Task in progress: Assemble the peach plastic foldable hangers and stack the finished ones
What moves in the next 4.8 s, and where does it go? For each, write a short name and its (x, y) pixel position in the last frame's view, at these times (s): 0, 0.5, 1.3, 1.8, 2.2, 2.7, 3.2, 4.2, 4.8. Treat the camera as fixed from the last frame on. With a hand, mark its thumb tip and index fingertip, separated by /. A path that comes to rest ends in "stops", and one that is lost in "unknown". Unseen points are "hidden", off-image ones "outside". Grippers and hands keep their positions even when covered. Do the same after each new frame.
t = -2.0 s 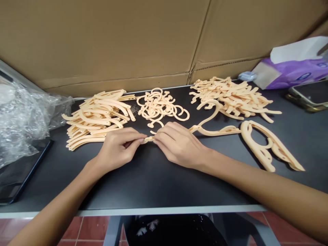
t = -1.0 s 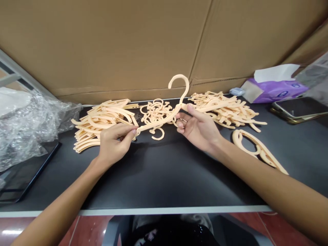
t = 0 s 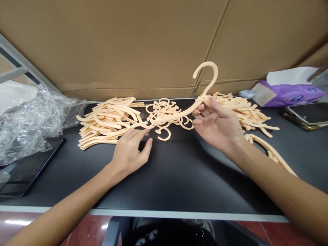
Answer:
peach foldable hanger: (202, 99) (202, 99) (183, 116) (179, 118) (181, 118) (173, 131) (170, 135) (161, 146) (158, 148)
left hand: (149, 140)/(151, 133) (147, 134)/(141, 122) (160, 152)/(156, 135) (153, 148)/(162, 136) (151, 136)/(148, 131) (148, 131)/(146, 133) (148, 129)/(147, 129) (163, 143)/(158, 148) (167, 146)/(165, 157)
right hand: (207, 96)/(204, 103) (205, 97)/(204, 103) (189, 112)/(188, 119) (184, 118)/(182, 124) (188, 115)/(186, 120) (177, 126)/(176, 132) (174, 132)/(173, 136) (166, 162)/(167, 165) (163, 167)/(160, 167)

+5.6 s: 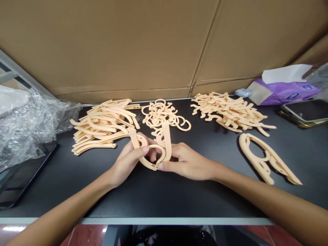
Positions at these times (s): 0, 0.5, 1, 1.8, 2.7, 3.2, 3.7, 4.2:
peach foldable hanger: (153, 150) (156, 150) (157, 153) (158, 181) (218, 167) (251, 164) (270, 157) (268, 156)
left hand: (151, 148)/(148, 151) (155, 150)/(154, 149) (155, 151)/(155, 153) (161, 163)/(164, 159) (158, 155)/(161, 151) stops
right hand: (158, 168)/(157, 168) (158, 167)/(163, 171) (154, 176)/(159, 177) (180, 184)/(167, 167) (227, 187)/(237, 169) (271, 180)/(290, 173) (267, 167)/(291, 166) (260, 166)/(285, 157)

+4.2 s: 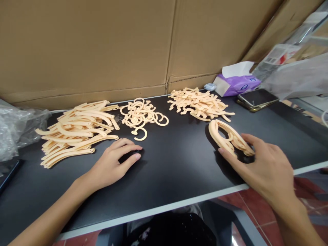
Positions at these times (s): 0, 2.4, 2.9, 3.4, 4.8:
peach hanger hook: (141, 134) (141, 134) (141, 134) (145, 138) (156, 146)
peach hanger arm: hidden hidden hidden (112, 144) (130, 152)
left hand: (139, 155)/(142, 149) (139, 153)/(143, 148) (117, 148)/(125, 148) (116, 143)/(124, 142) (135, 155)/(143, 148)

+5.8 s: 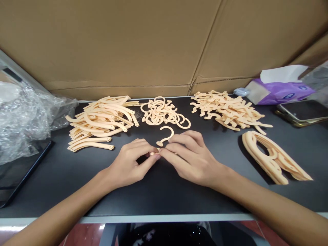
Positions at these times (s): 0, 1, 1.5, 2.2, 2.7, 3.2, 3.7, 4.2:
peach hanger hook: (154, 153) (135, 128) (140, 130) (131, 126) (148, 136) (154, 142) (145, 143) (145, 140)
peach hanger arm: hidden (160, 157) (164, 161) (166, 136) (179, 126) (178, 133) (177, 136) (176, 139)
left hand: (158, 154)/(159, 158) (145, 133)/(142, 132) (148, 136)/(147, 136) (141, 133)/(143, 130) (154, 148)/(151, 147) (157, 155)/(154, 151) stops
right hand: (168, 153)/(161, 155) (171, 161)/(161, 164) (162, 164)/(165, 166) (172, 141)/(170, 139) (176, 130)/(177, 127) (172, 138)/(177, 133) (170, 143)/(175, 137) (171, 148)/(174, 143)

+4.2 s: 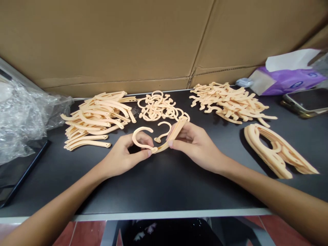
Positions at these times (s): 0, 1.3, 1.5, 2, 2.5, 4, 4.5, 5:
peach hanger hook: (141, 137) (148, 147) (147, 153) (151, 149) (150, 145) (150, 151) (151, 151) (153, 149)
peach hanger arm: (173, 135) (181, 135) (182, 135) stops
left hand: (153, 151)/(151, 149) (154, 152)/(159, 152) (154, 154)/(160, 153) (154, 154)/(160, 153) (153, 153)/(156, 153) (156, 155)/(159, 159) (156, 155)/(160, 156) (155, 153)/(159, 153)
right hand: (167, 145)/(171, 139) (175, 141)/(174, 140) (176, 142)/(175, 140) (176, 143)/(174, 141) (176, 145)/(173, 143) (178, 146)/(178, 144) (177, 146)/(175, 144) (175, 146)/(176, 143)

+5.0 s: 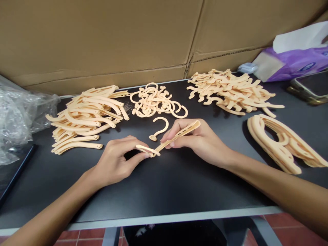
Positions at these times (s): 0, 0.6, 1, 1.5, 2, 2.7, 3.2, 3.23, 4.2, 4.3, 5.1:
peach hanger hook: (147, 150) (145, 146) (144, 144) (136, 135) (115, 121) (92, 115) (55, 104) (52, 105) (156, 153) (156, 152) (147, 138)
peach hanger arm: (177, 136) (176, 137) (176, 139) (174, 135) (167, 132) (152, 125) (123, 112) (120, 110) (117, 167) (117, 166) (113, 161)
left hand: (149, 154)/(154, 154) (148, 153)/(152, 152) (147, 151)/(149, 152) (144, 146)/(145, 146) (133, 138)/(131, 132) (122, 135)/(129, 126) (90, 115)/(96, 108) (86, 112)/(92, 105) (152, 167)/(148, 168) (152, 167)/(148, 168) (147, 153)/(142, 156)
right hand: (171, 146)/(171, 142) (169, 146)/(170, 143) (169, 147)/(170, 144) (169, 142)/(172, 137) (168, 131)/(166, 128) (166, 128)/(165, 128) (163, 144)/(159, 147) (162, 147)/(157, 151) (148, 140)/(140, 141) (136, 134)/(132, 133) (130, 109)/(128, 112)

